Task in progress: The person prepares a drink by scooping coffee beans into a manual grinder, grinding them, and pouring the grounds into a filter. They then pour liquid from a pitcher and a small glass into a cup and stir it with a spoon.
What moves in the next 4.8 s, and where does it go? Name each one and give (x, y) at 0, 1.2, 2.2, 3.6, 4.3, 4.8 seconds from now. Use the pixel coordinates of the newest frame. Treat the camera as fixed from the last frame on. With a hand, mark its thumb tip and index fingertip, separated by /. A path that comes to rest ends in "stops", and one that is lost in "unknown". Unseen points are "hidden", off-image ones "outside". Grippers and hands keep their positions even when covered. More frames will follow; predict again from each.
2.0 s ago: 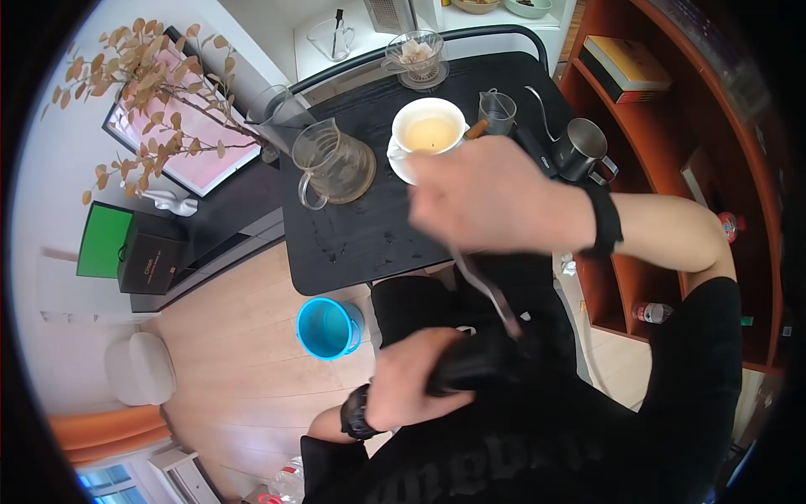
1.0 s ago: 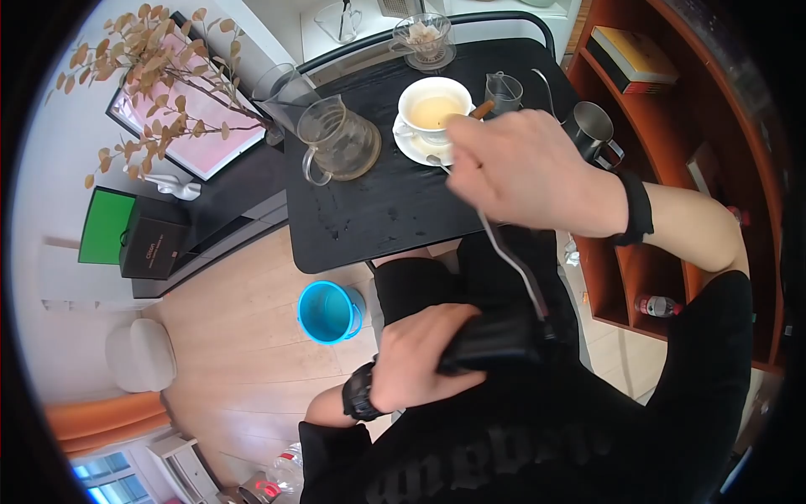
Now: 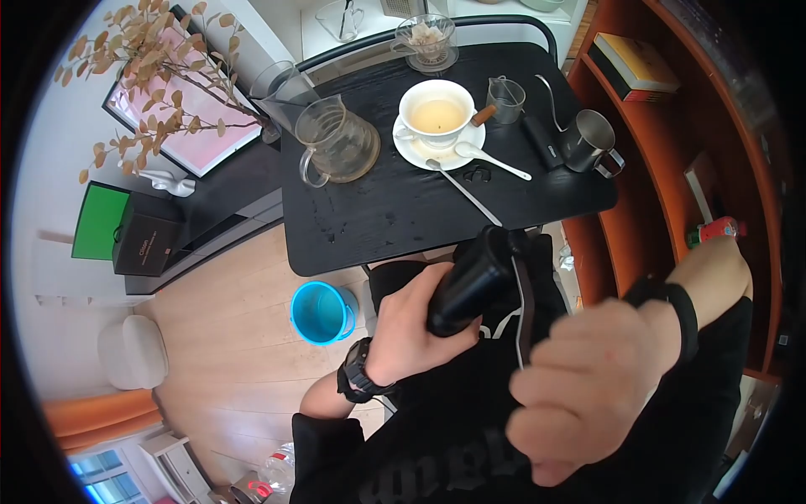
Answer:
black manual coffee grinder: (474, 282) (430, 274) (539, 24) (526, 45) stops
steel gooseneck kettle: (587, 140) (587, 140) (587, 140) (587, 142) (509, 55) (478, 19)
left hand: (471, 319)/(453, 267) (459, 317)/(437, 262) (414, 334)/(402, 295) (406, 299)/(409, 284) (400, 312)/(403, 297) (383, 326)/(385, 314)
right hand: (517, 449)/(549, 400) (512, 369)/(486, 257) (529, 26)/(538, 20) (613, 154)/(612, 164) (547, 39)/(560, 45) outside

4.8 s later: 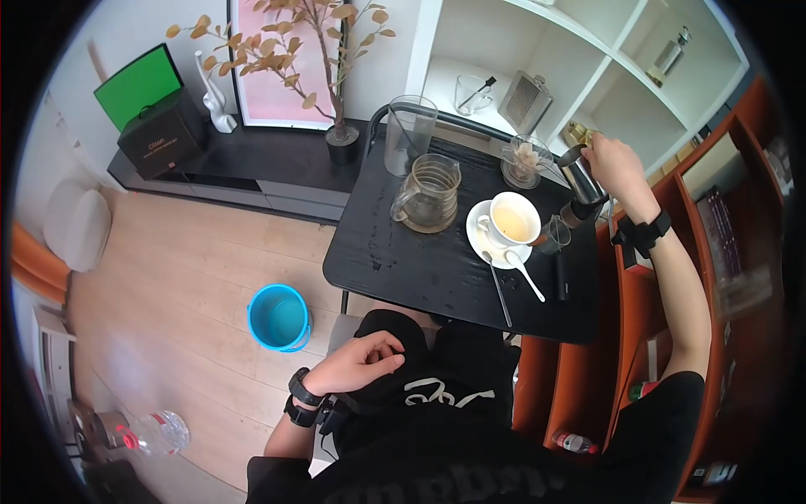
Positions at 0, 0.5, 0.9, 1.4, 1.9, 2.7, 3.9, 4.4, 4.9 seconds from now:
steel gooseneck kettle: (581, 175) (581, 171) (629, 209) (607, 320) (595, 281) stops
clear dripper with paper filter: (524, 159) (524, 159) (524, 159) (524, 159) (524, 159) (530, 157) (450, 146) (445, 151) (445, 151)
left hand: (400, 363)/(400, 353) (395, 361)/(396, 353) (393, 355)/(393, 348) (423, 347)/(421, 341) (424, 353)/(424, 341) (539, 178)/(541, 139) (476, 178)/(490, 124) (520, 251)/(529, 190) (514, 247)/(514, 186)
right hand: (587, 148)/(599, 153) (584, 141)/(597, 145) (663, 220)/(657, 226) (630, 332)/(624, 340) (613, 301)/(613, 301) (604, 362)/(611, 352) (597, 344)/(599, 338) (564, 324)/(566, 311) (535, 294)/(542, 282)

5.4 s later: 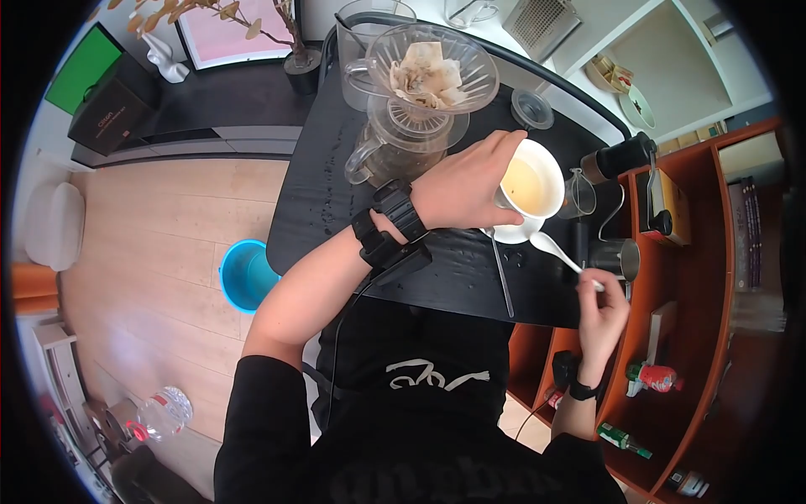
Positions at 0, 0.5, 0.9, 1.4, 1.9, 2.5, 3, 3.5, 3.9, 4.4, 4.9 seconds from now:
white ceramic spoon: (563, 257) (547, 167) (557, 178) (558, 174) (550, 172) (547, 178) (550, 188) (554, 175) (547, 189) (556, 182) (542, 172)
right hand: (588, 277)/(586, 276) (570, 160)/(563, 168) (577, 159)/(563, 168) (582, 160)/(567, 165) (577, 163)/(561, 171) (572, 168)/(561, 177) stops

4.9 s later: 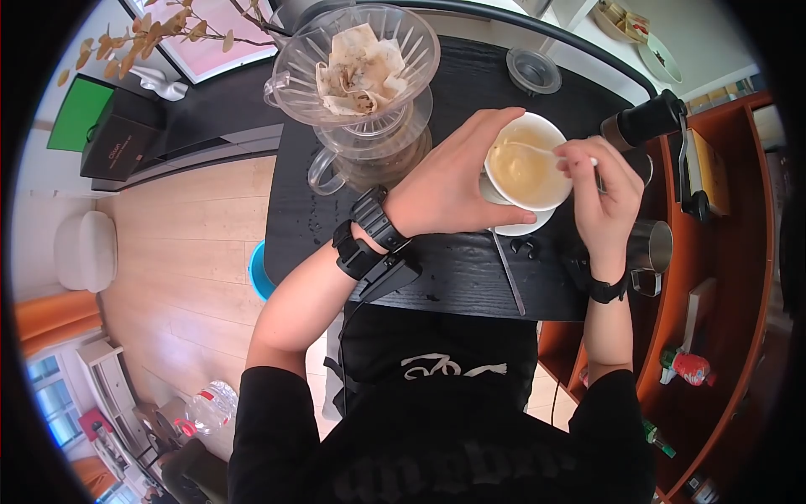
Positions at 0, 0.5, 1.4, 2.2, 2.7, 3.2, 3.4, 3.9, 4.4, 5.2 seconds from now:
white ceramic spoon: (544, 151) (549, 172) (547, 160) (554, 170) (555, 152) (549, 152) (560, 161) (552, 163) (559, 166) (562, 155)

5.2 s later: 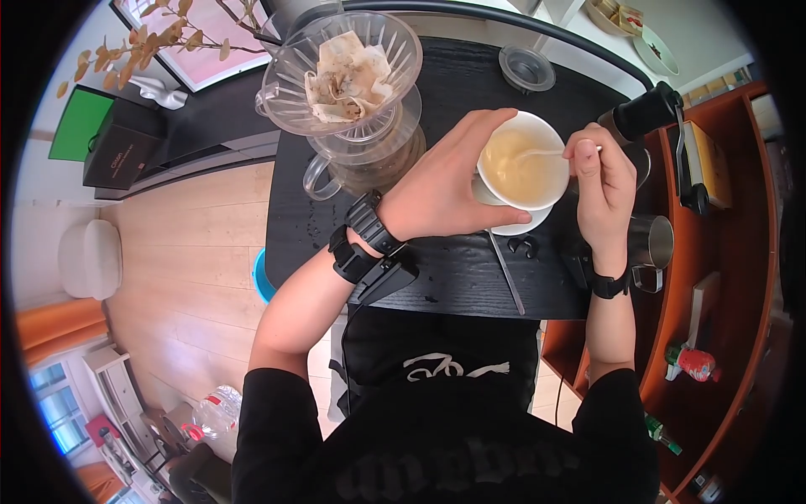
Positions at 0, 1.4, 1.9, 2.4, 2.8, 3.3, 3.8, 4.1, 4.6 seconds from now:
white ceramic spoon: (554, 152) (552, 148) (548, 149) (544, 147) (546, 146) (542, 146) (538, 155) (548, 151) (550, 145)
right hand: (577, 141)/(568, 156) (612, 120)/(582, 132) (605, 118)/(577, 133) (600, 123)/(573, 138) (572, 138)/(562, 142) (562, 141)/(550, 138) (558, 155)/(546, 154) (570, 141)/(555, 146) (585, 129)/(562, 134)

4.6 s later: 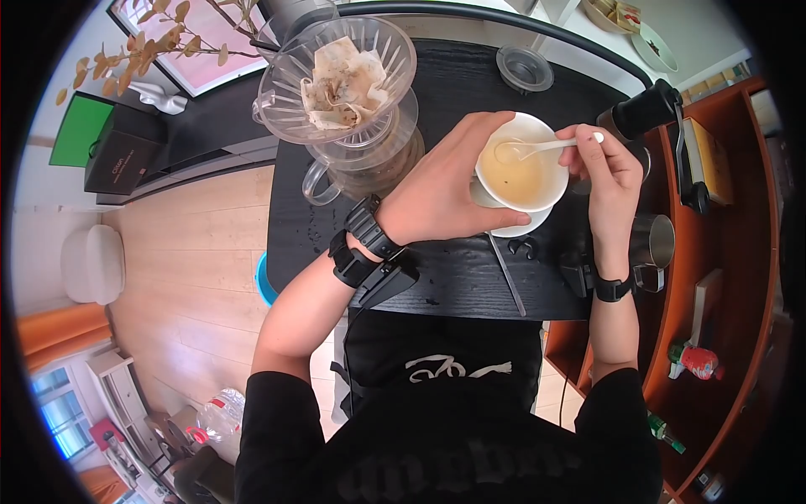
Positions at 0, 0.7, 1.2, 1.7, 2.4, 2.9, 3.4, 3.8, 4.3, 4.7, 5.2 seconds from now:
white ceramic spoon: (548, 146) (548, 149) (551, 147) (548, 151) (544, 159) (541, 154) (543, 161) (541, 160) (549, 166) (567, 201) (576, 237)
right hand: (583, 129)/(560, 135) (593, 125)/(567, 132) (580, 134)/(560, 138) (577, 136)/(556, 142) (569, 147)/(554, 153) (567, 149)/(557, 159) (566, 145)/(555, 154) (564, 147)/(552, 157) (569, 142)/(556, 153) (598, 220)/(584, 204) (579, 280)/(579, 260)

